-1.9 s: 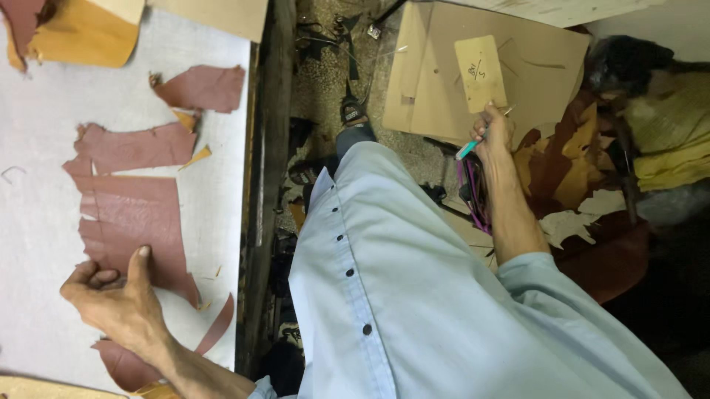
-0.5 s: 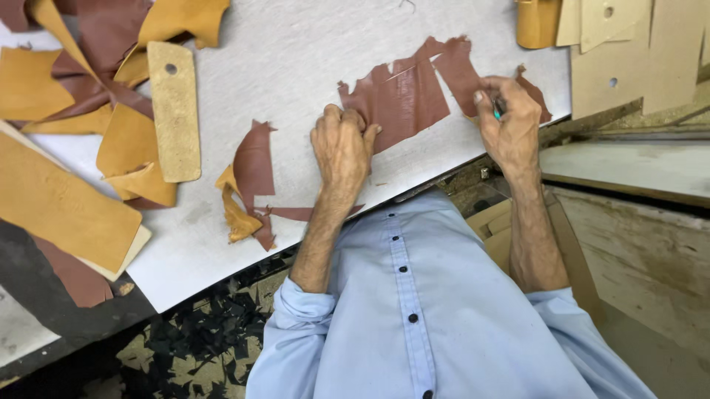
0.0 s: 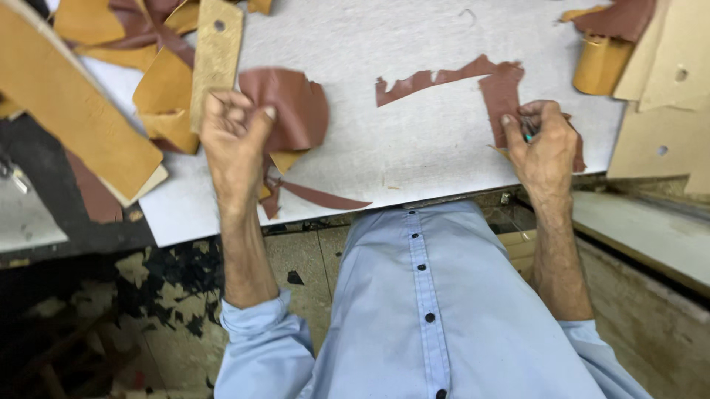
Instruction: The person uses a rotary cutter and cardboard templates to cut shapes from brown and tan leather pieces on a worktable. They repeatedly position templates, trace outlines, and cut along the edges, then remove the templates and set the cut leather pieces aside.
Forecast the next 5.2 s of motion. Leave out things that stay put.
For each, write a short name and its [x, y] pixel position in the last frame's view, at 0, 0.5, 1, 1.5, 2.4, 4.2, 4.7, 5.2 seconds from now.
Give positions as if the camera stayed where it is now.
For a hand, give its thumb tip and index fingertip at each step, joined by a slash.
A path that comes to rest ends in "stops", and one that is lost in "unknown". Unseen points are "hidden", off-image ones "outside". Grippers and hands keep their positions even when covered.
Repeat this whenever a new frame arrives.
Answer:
teal cutting knife: [527, 134] [518, 110] [421, 172] [579, 130] outside outside [606, 54] [582, 70]
squarish brown leather piece: [286, 107] [191, 49] stops
ragged L-shaped brown leather scrap: [499, 94] [464, 89] [398, 150] hidden hidden hidden hidden hidden
small brown leather scrap: [577, 153] [577, 153] [478, 143] hidden hidden hidden hidden hidden
curved brown leather scrap: [270, 191] [280, 131] [415, 245] hidden hidden hidden hidden hidden
long ragged brown leather piece: hidden outside outside outside outside [457, 23] [395, 33] [422, 51]
left hand: [267, 113]/[247, 106] [271, 151]/[227, 131] [378, 248]/[390, 235] [429, 237]/[437, 220] [362, 6]/[348, 38] [227, 55]/[239, 38] [126, 32]/outside [415, 98]/[396, 36]
right hand: [511, 119]/[527, 114] [473, 103]/[480, 102] [407, 176]/[409, 163] [562, 118]/[594, 94] [701, 53]/outside outside [597, 34]/[582, 28] [575, 61]/[577, 30]

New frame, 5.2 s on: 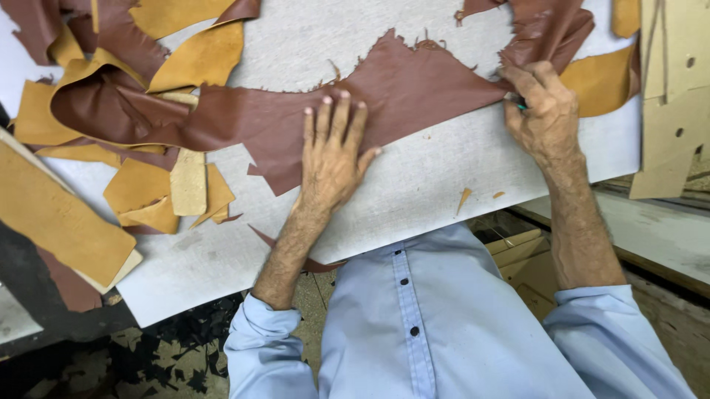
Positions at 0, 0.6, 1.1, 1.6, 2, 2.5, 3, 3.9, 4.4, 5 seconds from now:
teal cutting knife: [519, 105] [512, 112] [508, 125] [501, 113] [466, 91] [485, 114] [501, 190] [543, 195] [551, 227] [661, 130]
long ragged brown leather piece: [372, 105] [372, 109] [344, 104] [304, 141] [310, 144] [310, 141] [365, 155] [361, 168] [366, 160] [366, 160]
left hand: [373, 145]/[345, 94] [308, 113]/[288, 105] [294, 134]/[284, 114] [404, 79]/[409, 60] [415, 119]/[431, 86] [407, 116]/[417, 87] [368, 195]/[348, 164] [466, 219]/[435, 149] [430, 182]/[418, 119] [412, 177]/[395, 121]
right hand: [512, 97]/[507, 72] [515, 123]/[512, 86] [504, 126]/[507, 113] [494, 109]/[500, 97] [469, 104]/[473, 86] [498, 129]/[493, 113] [479, 179]/[500, 161] [527, 170]/[543, 173] [547, 207]/[570, 198] [620, 132]/[691, 113]

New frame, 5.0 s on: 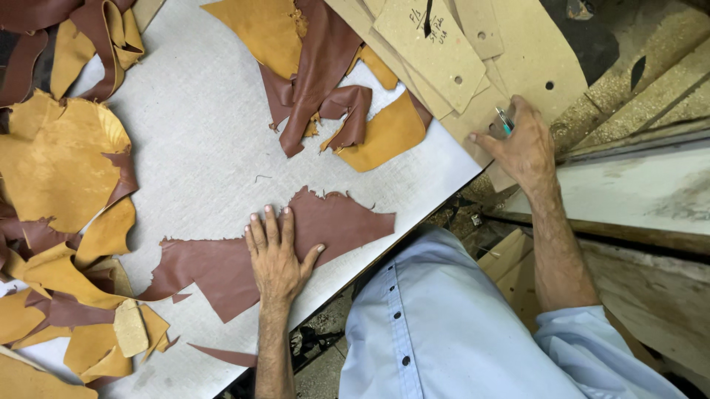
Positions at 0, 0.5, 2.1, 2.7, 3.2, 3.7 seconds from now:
teal cutting knife: [505, 123] [514, 105] hidden [417, 201] [434, 194] [457, 141]
wide rectangular cardboard template: hidden hidden [309, 188] [280, 257] [305, 247] [346, 64]
left hand: [323, 246]/[286, 210] [318, 251]/[274, 216] [265, 290]/[234, 288] [240, 326]/[212, 316] [246, 313]/[216, 306] [355, 231]/[294, 213]
right hand: [472, 139]/[521, 100] [480, 125]/[508, 101] [460, 128]/[450, 118] [406, 195]/[393, 171] [404, 199]/[415, 202] [433, 131]/[437, 143]

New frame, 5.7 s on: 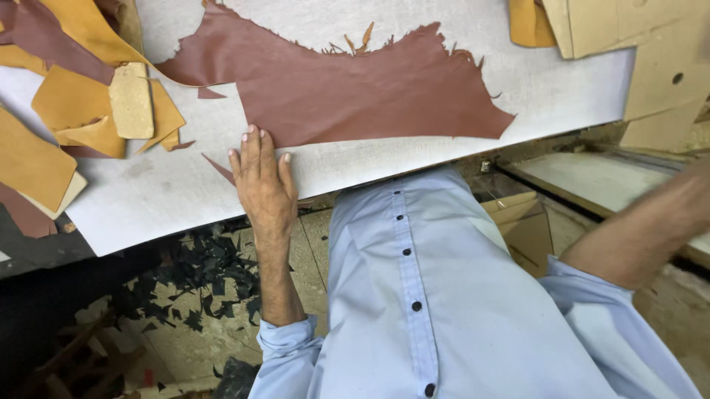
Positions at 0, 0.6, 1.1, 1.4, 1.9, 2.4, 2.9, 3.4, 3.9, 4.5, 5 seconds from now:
teal cutting knife: hidden [514, 109] [496, 177] [494, 177] [478, 183] [473, 184] [473, 182] [472, 181] [467, 181] [452, 180] [452, 179]
long narrow cardboard template: hidden [361, 123] [367, 119] [362, 89] [350, 89] [350, 90] [349, 88] [349, 86] [346, 84] [339, 81] [338, 82]
left hand: [290, 155]/[266, 132] [244, 152]/[226, 138] [245, 145]/[224, 126] [228, 92]/[214, 68] [215, 75]/[214, 60] [211, 76]/[222, 34] [217, 80]/[211, 40] [212, 72]/[213, 52] [211, 77]/[212, 52] [208, 79]/[207, 52] [211, 75]/[204, 54]

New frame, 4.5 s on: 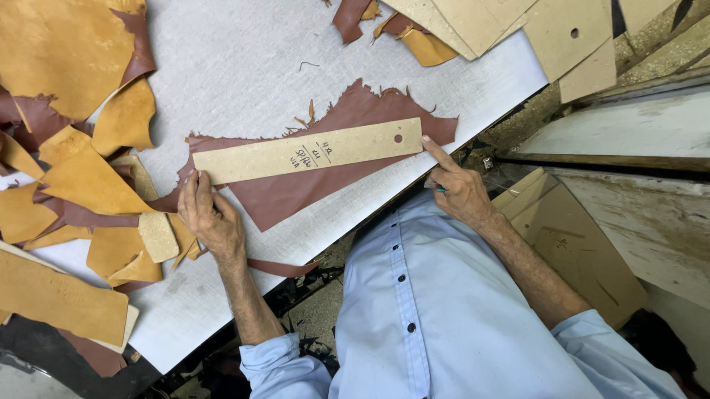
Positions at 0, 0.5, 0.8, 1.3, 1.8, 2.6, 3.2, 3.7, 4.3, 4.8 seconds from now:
teal cutting knife: [438, 190] [437, 189] [454, 187] [458, 184] [456, 187] [458, 185] [453, 190] [439, 187] [437, 143] [542, 60]
long narrow cardboard template: [308, 152] [308, 153] [313, 150] [318, 147] [313, 152] [318, 149] [313, 151] [306, 152] [314, 133] [518, 18]
left hand: [211, 192]/[203, 173] [212, 189]/[201, 176] [210, 192]/[194, 180] [213, 189]/[202, 177] [207, 193]/[192, 179] [214, 189]/[198, 179] [209, 193]/[195, 181] [208, 190]/[203, 180] [277, 191]/[234, 181] [432, 169]/[368, 122]
right hand: [436, 181]/[440, 185] [438, 185]/[439, 187] [444, 180]/[443, 182] [450, 177]/[444, 178] [447, 181]/[446, 183] [450, 179]/[444, 180] [445, 182]/[443, 184] [438, 185]/[446, 188] [413, 153]/[422, 133] [522, 52]/[531, 66]

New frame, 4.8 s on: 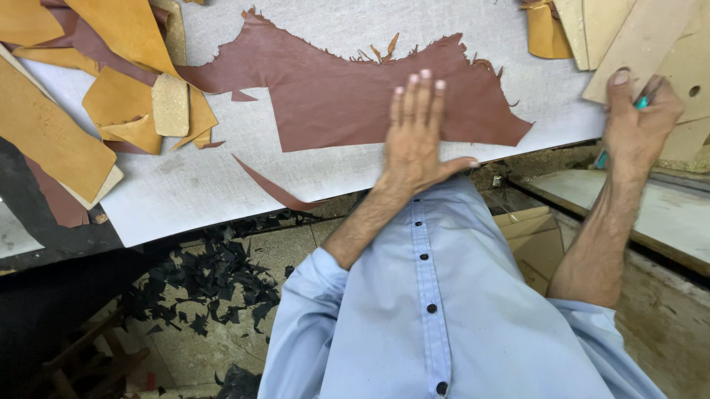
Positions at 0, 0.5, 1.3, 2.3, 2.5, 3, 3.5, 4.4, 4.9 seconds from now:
teal cutting knife: [640, 103] [482, 143] [252, 201] [500, 134] [501, 105] [489, 172] [507, 166] [489, 177] [515, 146]
wide speckled cardboard template: [108, 184] [108, 184] [108, 184] [382, 119] [383, 106] [381, 106] [391, 103] [384, 108] [390, 77]
long tan leather panel: [53, 131] [53, 131] [3, 154] outside stops
brown leather piece with tan back: hidden hidden hidden [144, 137] [176, 133] [195, 144] [203, 147] [196, 149] [206, 132]
left hand: [476, 163]/[435, 85] [423, 126]/[370, 71] [51, 148]/[33, 136] [180, 186]/[149, 167] [255, 181]/[233, 150] [284, 159]/[278, 144] [297, 154]/[288, 142] [289, 156]/[281, 148] [259, 179]/[221, 161]
right hand: [625, 85]/[624, 105] [590, 93]/[605, 84] [226, 200]/[227, 173] [472, 115]/[474, 99] [478, 95]/[482, 79] [483, 153]/[485, 133] [495, 153]/[490, 137] [479, 163]/[472, 147] [489, 119]/[487, 128]

